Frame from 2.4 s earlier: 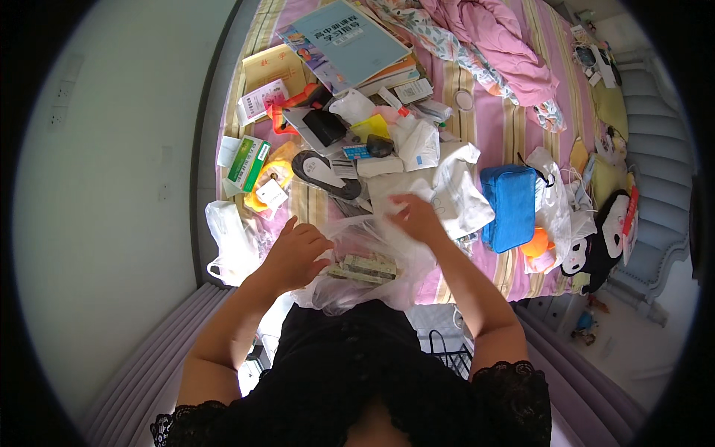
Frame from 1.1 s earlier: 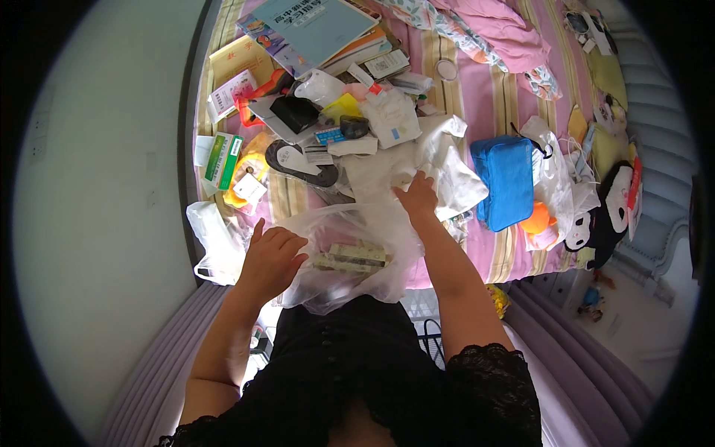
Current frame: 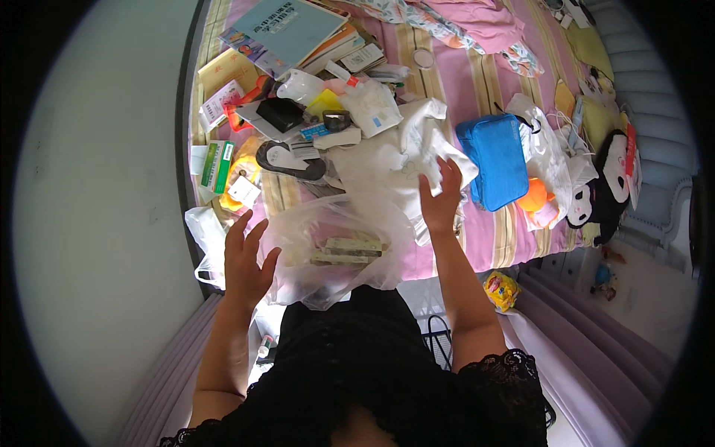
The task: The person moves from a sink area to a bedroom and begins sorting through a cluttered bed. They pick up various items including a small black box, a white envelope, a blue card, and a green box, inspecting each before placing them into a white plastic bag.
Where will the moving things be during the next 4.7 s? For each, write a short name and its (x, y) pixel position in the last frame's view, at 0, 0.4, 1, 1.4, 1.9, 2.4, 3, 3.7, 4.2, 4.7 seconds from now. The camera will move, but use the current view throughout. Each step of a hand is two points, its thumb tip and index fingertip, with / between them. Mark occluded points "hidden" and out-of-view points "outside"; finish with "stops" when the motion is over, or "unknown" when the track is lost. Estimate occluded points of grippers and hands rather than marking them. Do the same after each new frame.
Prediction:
translucent plastic bag: (335, 250) (324, 251) (339, 248) (331, 251) (334, 249) (334, 261) (335, 269) (332, 261) (333, 252) (332, 241)
small white packet: (337, 139) (335, 142) (425, 228) (412, 226) hidden hidden hidden hidden hidden hidden
white pouch with blue label: (372, 108) (372, 108) (372, 108) (372, 108) (368, 113) (366, 174) (427, 224) (431, 222) stops
pink packet: (336, 86) (336, 86) (336, 86) (336, 86) (336, 86) (336, 86) (336, 86) (354, 94) (410, 179) hidden
left hand: (276, 251)/(266, 224) (269, 260)/(261, 232) (274, 241)/(280, 219) (273, 250)/(272, 224) (270, 267)/(254, 242) (327, 186)/(326, 176) (348, 242)/(339, 218) (283, 259)/(267, 238) (289, 246)/(282, 232) (298, 200)/(294, 200)
right hand: (423, 176)/(436, 161) (348, 145)/(346, 138) (397, 243)/(414, 235) (423, 214)/(434, 205) (375, 124)/(390, 110) (401, 200)/(388, 189) (437, 228)/(437, 218) (356, 102)/(365, 92) (428, 185)/(432, 180) (348, 134)/(356, 113)

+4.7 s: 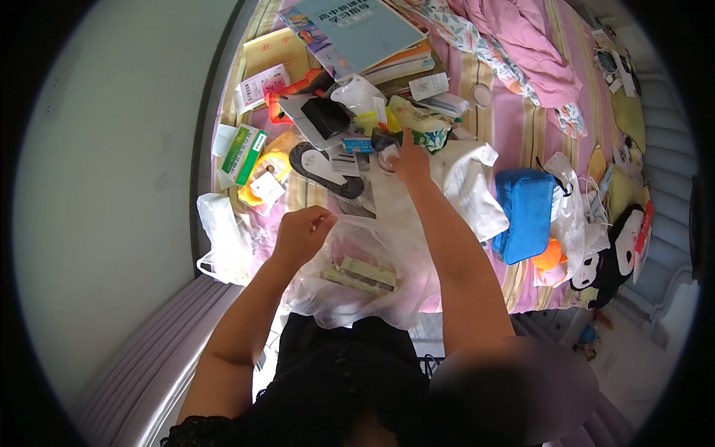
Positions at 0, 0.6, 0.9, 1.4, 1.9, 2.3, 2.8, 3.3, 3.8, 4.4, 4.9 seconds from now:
translucent plastic bag: (360, 272) (353, 272) (352, 273) (340, 312) (339, 337) (336, 338) (335, 339) (338, 281) (325, 275) (346, 314) (355, 277)
round dark clear container: (384, 139) (384, 139) (379, 155) (358, 227) (353, 283) (348, 295) (344, 307) (365, 273) (367, 284) (438, 258) (485, 256)
left hand: (333, 220)/(328, 218) (333, 223)/(329, 221) (337, 216)/(331, 208) (360, 249)/(344, 195) (324, 259)/(356, 284) (339, 298)/(344, 285) (344, 321)/(327, 295) (301, 279)/(288, 265) (243, 264)/(268, 283) (275, 295)/(322, 299) (283, 276)/(288, 270)
right hand: (393, 156)/(405, 135) (390, 148)/(398, 133) (397, 152)/(383, 160) (382, 217)/(358, 234) (371, 290)/(357, 274) (371, 303)/(360, 280) (351, 335)/(353, 282) (363, 291)/(371, 258) (377, 302)/(368, 268) (446, 267)/(444, 256) (492, 268)/(478, 269)

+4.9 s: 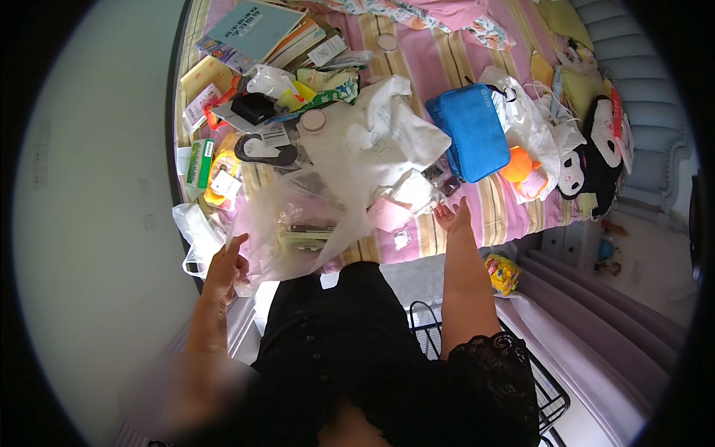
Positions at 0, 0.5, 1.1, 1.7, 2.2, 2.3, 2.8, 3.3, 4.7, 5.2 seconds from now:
translucent plastic bag: (304, 227) (288, 219) (269, 208) (250, 242) (242, 254) (240, 257) (267, 290) (219, 246) (200, 260) (200, 260)
black box base: (252, 108) (252, 108) (255, 114) (249, 179) (249, 211) (247, 218) (231, 248) (244, 228) (262, 253) (270, 249)
black box lid: (252, 106) (252, 106) (256, 114) (250, 176) (252, 209) (251, 216) (231, 244) (245, 226) (269, 248) (276, 245)
left hand: (235, 237)/(245, 238) (238, 229)/(231, 221) (234, 207)/(231, 203) (255, 204)/(228, 163) (229, 223)/(252, 205) (226, 227)/(248, 207) (178, 239)/(235, 215) (248, 245)/(252, 208) (249, 259)/(272, 221) (272, 268)/(258, 223)
right hand: (463, 196)/(452, 205) (357, 126)/(362, 113) (261, 128)/(272, 104) (277, 156)/(269, 178) (244, 234)/(283, 164) (243, 241)/(280, 167) (246, 257)/(240, 194) (254, 259)/(251, 216) (278, 291)/(271, 201) (279, 282)/(281, 193)

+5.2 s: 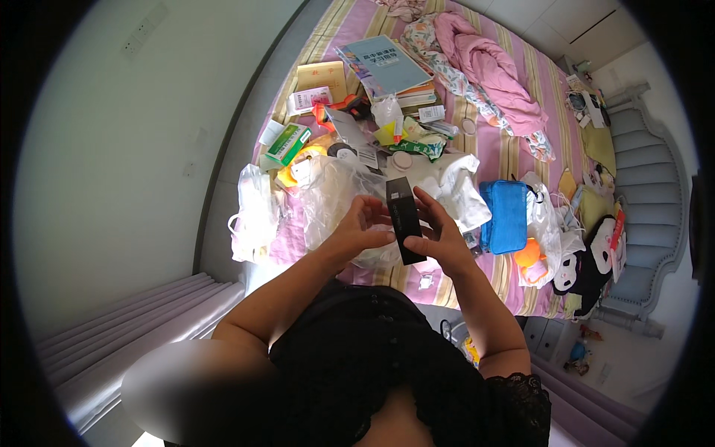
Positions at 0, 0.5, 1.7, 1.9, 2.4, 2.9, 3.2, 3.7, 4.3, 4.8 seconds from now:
black box base: (401, 221) (397, 222) (386, 227) (382, 237) (384, 235) (406, 226) (406, 216) (389, 231) (378, 211) (328, 158)
black box lid: (407, 220) (405, 221) (401, 225) (397, 236) (402, 234) (418, 225) (419, 216) (416, 234) (460, 219) (437, 182)
black box insert tray: hidden hidden hidden hidden hidden hidden hidden hidden (377, 210) (328, 158)
small white paper slip: hidden hidden hidden hidden hidden hidden hidden hidden (391, 203) (339, 147)
left hand: (391, 237)/(381, 204) (386, 241)/(374, 199) (373, 238)/(389, 184) (366, 240)/(405, 215) (368, 236)/(409, 217) (397, 246)/(412, 187) (387, 216)/(417, 197) (380, 224)/(411, 205) (337, 193)/(398, 185) (285, 164)/(343, 127)
right hand: (408, 243)/(416, 191) (408, 250)/(428, 184) (396, 265)/(425, 181) (395, 283)/(392, 198) (404, 274)/(387, 204) (415, 257)/(441, 165) (414, 262)/(433, 168) (416, 268)/(425, 187) (475, 256)/(475, 173) (479, 167)/(438, 155)

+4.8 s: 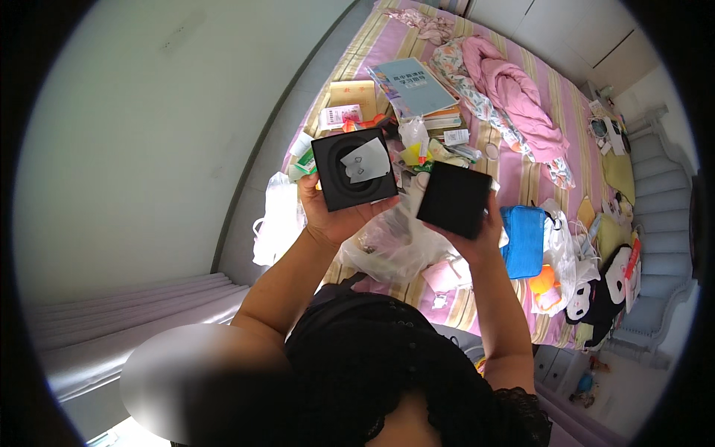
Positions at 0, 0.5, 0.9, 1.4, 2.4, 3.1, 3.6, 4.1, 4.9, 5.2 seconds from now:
black box base: (354, 170) (323, 193) (299, 191) (298, 193) (308, 198) (313, 200) (323, 202) (356, 209) (398, 220) (413, 229)
black box lid: (455, 200) (363, 159) (325, 138) (327, 145) (338, 147) (352, 152) (360, 160) (386, 186) (407, 219) (421, 228)
black box insert tray: (354, 170) (321, 195) (293, 194) (291, 197) (302, 202) (307, 202) (318, 204) (352, 211) hidden hidden
small white paper slip: (365, 161) (336, 194) (338, 189) (357, 181) (363, 190) (359, 205) (337, 210) (374, 221) hidden hidden
left hand: (315, 171)/(370, 143) (281, 196)/(334, 169) (261, 204)/(310, 164) (257, 204)/(307, 169) (265, 207)/(317, 174) (270, 208)/(323, 175) (283, 211)/(333, 178) (318, 210)/(367, 193) (396, 227)/(381, 195) (409, 251)/(393, 201)
right hand: (495, 188)/(457, 175) (380, 139)/(388, 128) (357, 192)/(350, 187) (353, 183)/(347, 179) (359, 192)/(361, 184) (368, 198)/(362, 190) (381, 192)/(381, 155) (403, 185)/(383, 177) (407, 233)/(415, 194) (419, 256)/(429, 199)

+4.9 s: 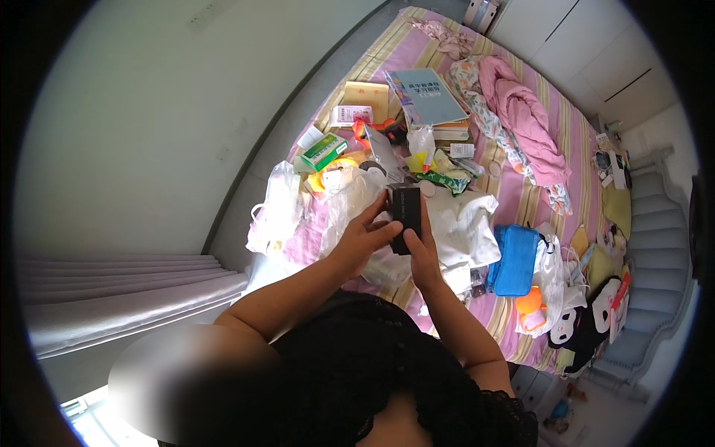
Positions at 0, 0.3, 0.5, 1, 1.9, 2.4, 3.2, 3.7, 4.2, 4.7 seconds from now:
black box base: (399, 219) (413, 229) (407, 230) (353, 206) (350, 210) (355, 190) (338, 172) (339, 177) (340, 181) (361, 212)
black box lid: (408, 219) (421, 229) (415, 230) (460, 210) (458, 220) (442, 218) (432, 216) (417, 197) (418, 200) (417, 230)
left hand: (397, 225)/(385, 193) (407, 249)/(397, 200) (403, 249)/(393, 196) (323, 205)/(371, 190) (319, 199)/(375, 193) (317, 191)/(364, 168) (289, 176)/(337, 136) (293, 193)/(334, 139) (292, 194)/(335, 145) (329, 201)/(371, 203)
right hand: (407, 232)/(419, 196) (417, 255)/(432, 203) (417, 252)/(441, 201) (473, 216)/(461, 196) (489, 221)/(456, 207) (477, 216)/(441, 204) (470, 213)/(430, 200) (462, 198)/(423, 179) (462, 200)/(424, 181) (442, 232)/(419, 222)

